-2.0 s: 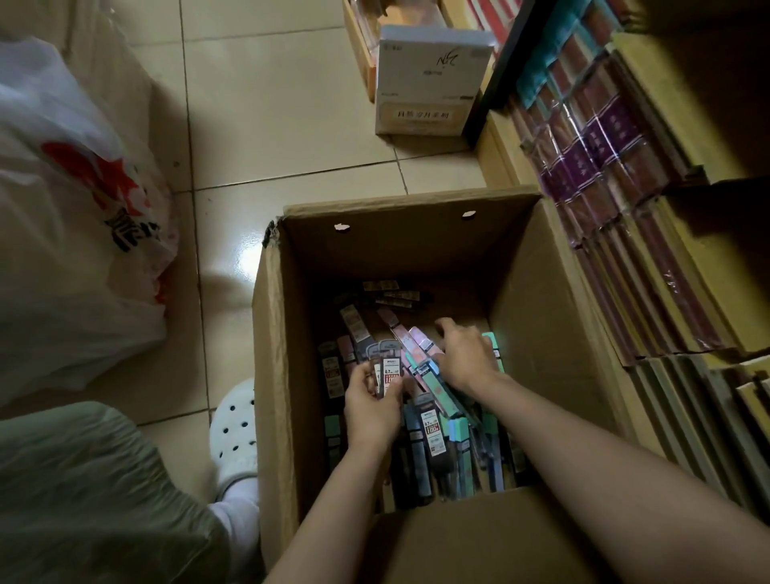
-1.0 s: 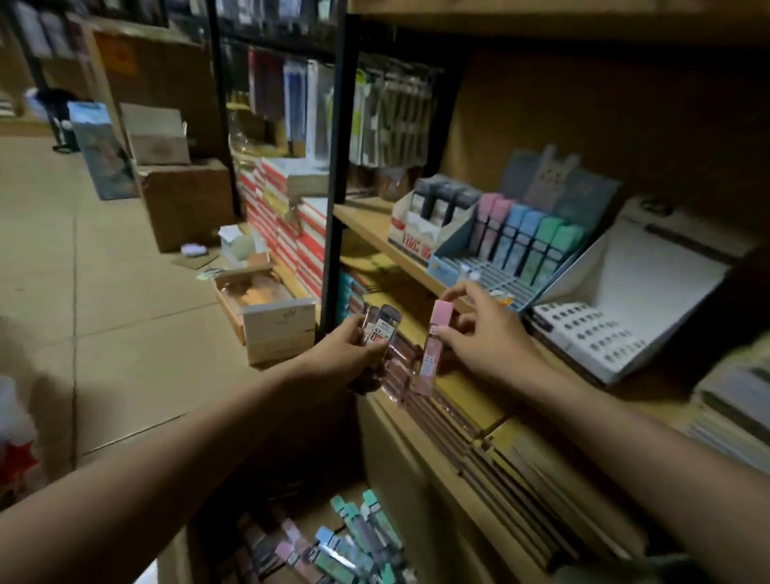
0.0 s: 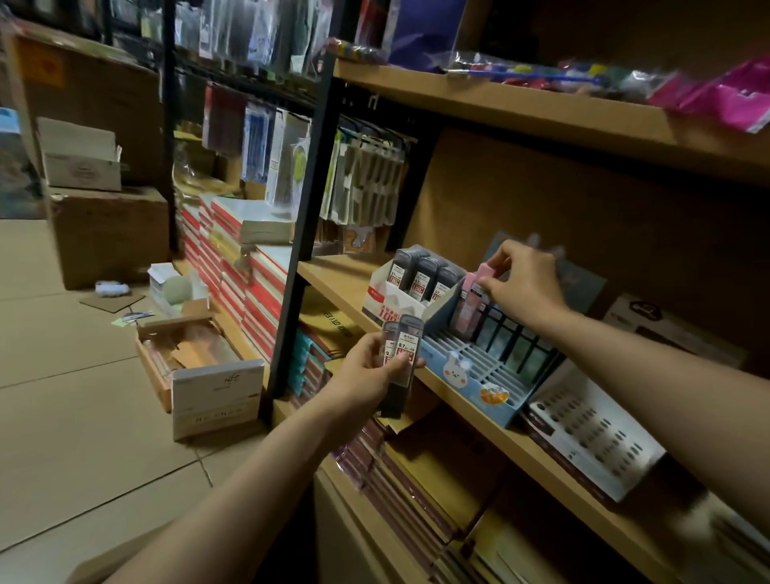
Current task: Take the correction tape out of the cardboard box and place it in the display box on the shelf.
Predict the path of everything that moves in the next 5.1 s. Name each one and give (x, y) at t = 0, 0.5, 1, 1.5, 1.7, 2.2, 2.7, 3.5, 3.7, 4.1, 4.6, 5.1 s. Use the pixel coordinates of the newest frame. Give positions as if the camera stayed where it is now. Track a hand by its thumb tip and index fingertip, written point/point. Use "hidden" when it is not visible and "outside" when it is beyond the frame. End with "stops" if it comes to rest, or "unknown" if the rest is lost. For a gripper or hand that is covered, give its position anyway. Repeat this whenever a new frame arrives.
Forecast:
pair of black cases with white labels: (399, 359) (393, 345) (395, 341) (400, 332) (396, 333) (421, 268) (429, 268) (417, 284) stops
left hand: (404, 352)/(404, 334) (397, 339)/(395, 320) (399, 340)/(395, 316) (399, 331)/(397, 315) (405, 335)/(404, 308) (406, 314)/(392, 282) (411, 338)/(413, 297) (416, 345)/(419, 297) (415, 347)/(419, 299) (350, 445)/(358, 429) outside outside
right hand: (481, 277)/(489, 271) (466, 279)/(473, 276) (466, 270)/(470, 256) (419, 302)/(416, 287) (404, 307)/(401, 289) (437, 234)/(429, 228) (437, 235)/(440, 235) (417, 267)/(422, 254) (428, 252)/(426, 246) (411, 376)/(399, 369) outside outside

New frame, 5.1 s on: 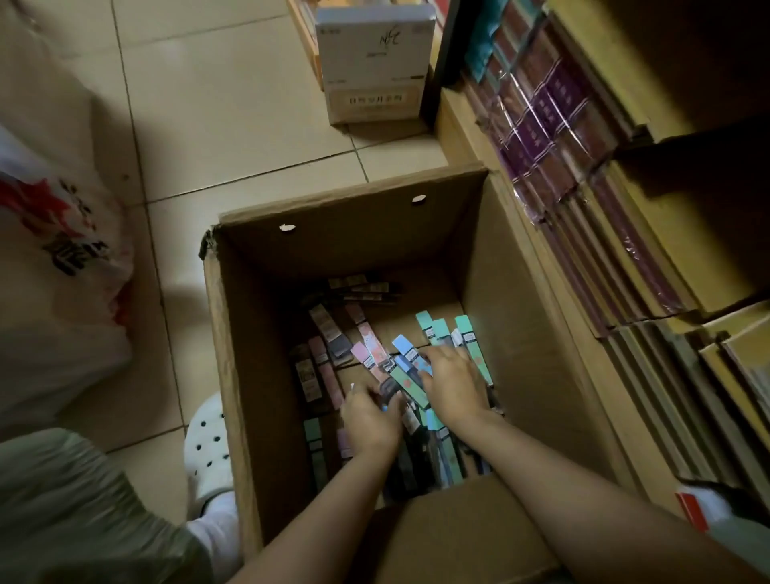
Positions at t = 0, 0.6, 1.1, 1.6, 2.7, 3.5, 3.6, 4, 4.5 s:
black case with white label: (407, 415) (374, 373) (351, 380) (379, 310) hidden outside outside hidden hidden
blue slim case: (413, 358) (408, 372) (383, 382) (415, 308) outside outside outside outside outside
left hand: (398, 390)/(382, 394) (403, 362)/(384, 353) (374, 369)/(360, 364) (421, 311)/(416, 308) unknown
right hand: (420, 363)/(423, 340) (407, 379)/(408, 357) (406, 376)/(415, 372) (439, 312)/(440, 316) unknown

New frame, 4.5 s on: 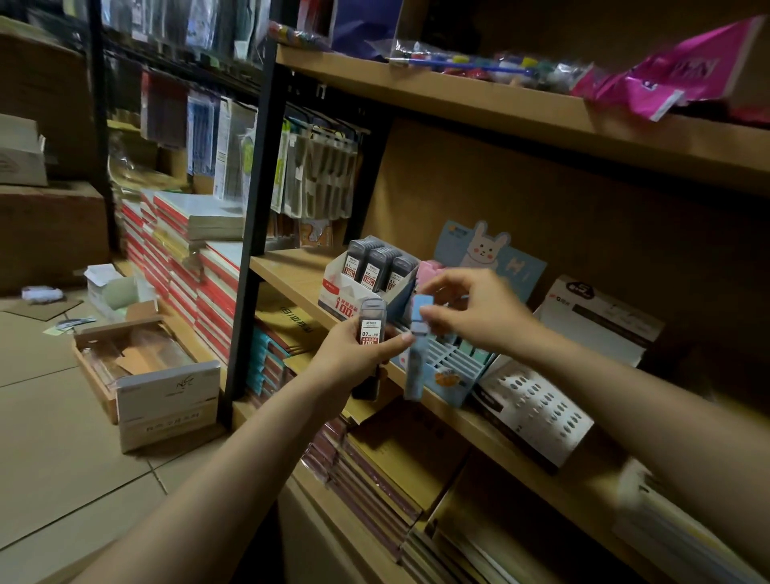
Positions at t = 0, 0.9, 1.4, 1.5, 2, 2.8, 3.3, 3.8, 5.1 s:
black case with white label: (369, 341) (363, 334) (377, 311) (378, 310) (376, 256) (368, 279) hidden hidden hidden
blue slim case: (417, 346) (457, 315) hidden hidden hidden hidden hidden hidden hidden
left hand: (412, 336)/(404, 331) (375, 346)/(370, 310) (376, 315)/(378, 287) (378, 315)/(380, 290) (376, 329)/(368, 286) (333, 380)/(335, 363) outside outside outside
right hand: (423, 310)/(419, 295) (465, 296)/(472, 293) (391, 282)/(392, 259) (384, 286)/(384, 265) (387, 235)/(391, 228) (376, 334)/(373, 328) outside outside outside

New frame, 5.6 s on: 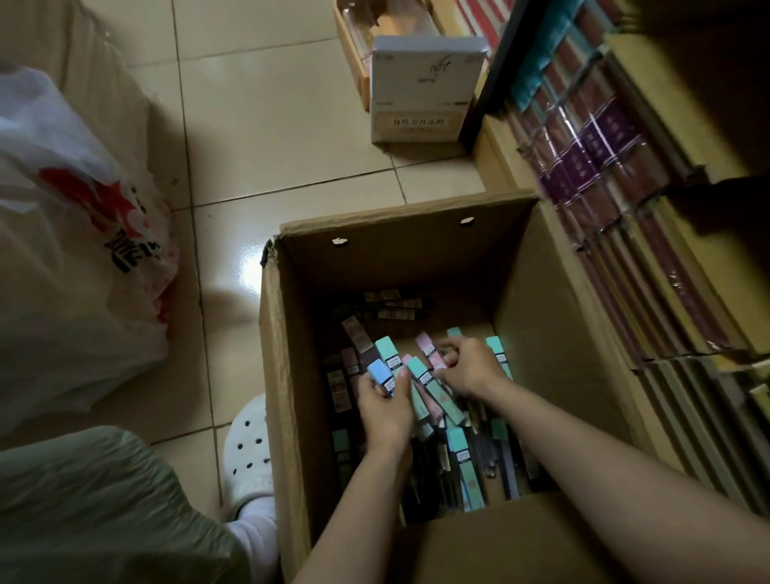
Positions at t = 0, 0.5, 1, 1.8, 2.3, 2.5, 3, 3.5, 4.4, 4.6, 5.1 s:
pink slim case: (433, 358) (691, 283) hidden hidden hidden hidden hidden hidden hidden hidden hidden
green slim case: (402, 378) (566, 251) hidden outside outside outside outside outside hidden hidden outside
blue slim case: (390, 388) (558, 268) hidden hidden outside hidden hidden hidden hidden hidden hidden
left hand: (403, 369)/(393, 367) (592, 249)/(560, 222) unknown
right hand: (433, 373)/(436, 344) (658, 325)/(700, 159) unknown

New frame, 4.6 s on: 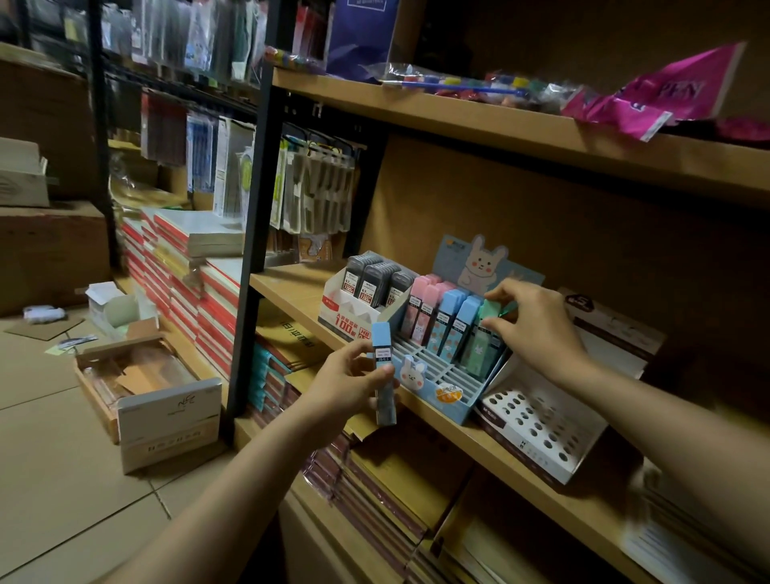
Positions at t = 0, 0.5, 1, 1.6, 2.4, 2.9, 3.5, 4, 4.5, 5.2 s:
blue slim case: (384, 373) (393, 374) (433, 373) (487, 331) (439, 327) hidden hidden hidden hidden hidden
left hand: (390, 367)/(395, 350) (398, 372)/(395, 357) (441, 373)/(438, 353) (449, 427)/(457, 369) (420, 414)/(427, 356) (313, 506)/(316, 474) outside outside outside outside
right hand: (483, 320)/(486, 297) (468, 330)/(478, 312) (446, 337)/(448, 303) (497, 307)/(508, 294) (439, 314)/(451, 302) (364, 449)/(363, 435) outside outside outside outside

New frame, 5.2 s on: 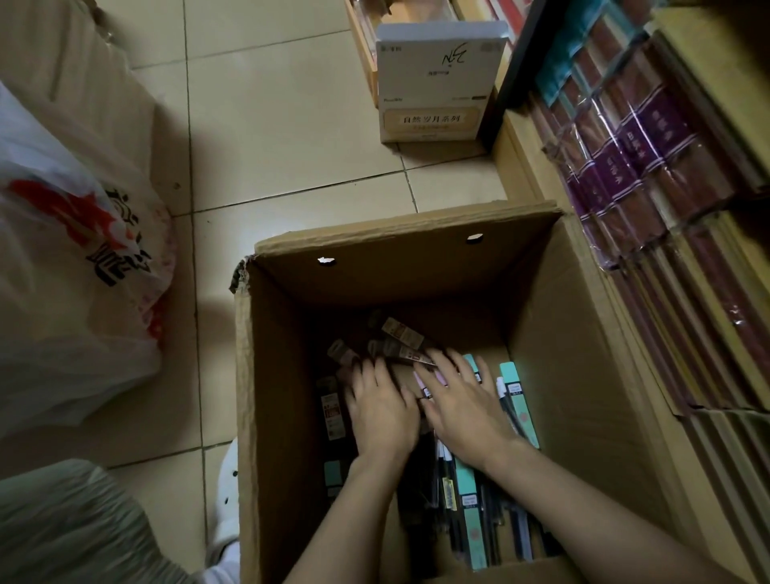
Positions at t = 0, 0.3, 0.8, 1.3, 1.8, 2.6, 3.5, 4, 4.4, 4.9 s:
black case with white label: (405, 335) (427, 339) (425, 380) (386, 400) (380, 399) (391, 425) (386, 430) (384, 436) (440, 362) hidden
black case with white label: hidden hidden (437, 358) (427, 356) (435, 369) (412, 426) (405, 430) (402, 438) (461, 375) hidden
green slim case: hidden hidden hidden (464, 437) (464, 437) (454, 410) (431, 435) (427, 448) (487, 409) hidden
green slim case: (469, 512) (469, 512) (469, 512) (469, 512) (469, 512) (469, 512) (469, 512) (468, 509) (531, 420) hidden
left hand: (400, 378)/(374, 349) (403, 406)/(391, 366) (419, 395)/(409, 384) (391, 401)/(389, 384) (400, 392)/(380, 376) (419, 420)/(411, 411) (425, 433)/(410, 411) (423, 443)/(406, 419) (488, 409)/(467, 360) unknown
right hand: (423, 396)/(416, 368) (423, 356)/(438, 341) (430, 401)/(436, 371) (441, 362)/(450, 335) (444, 390)/(443, 377) (450, 428)/(463, 396) (465, 488)/(464, 438) (467, 490)/(464, 461) (539, 375)/(547, 345) unknown

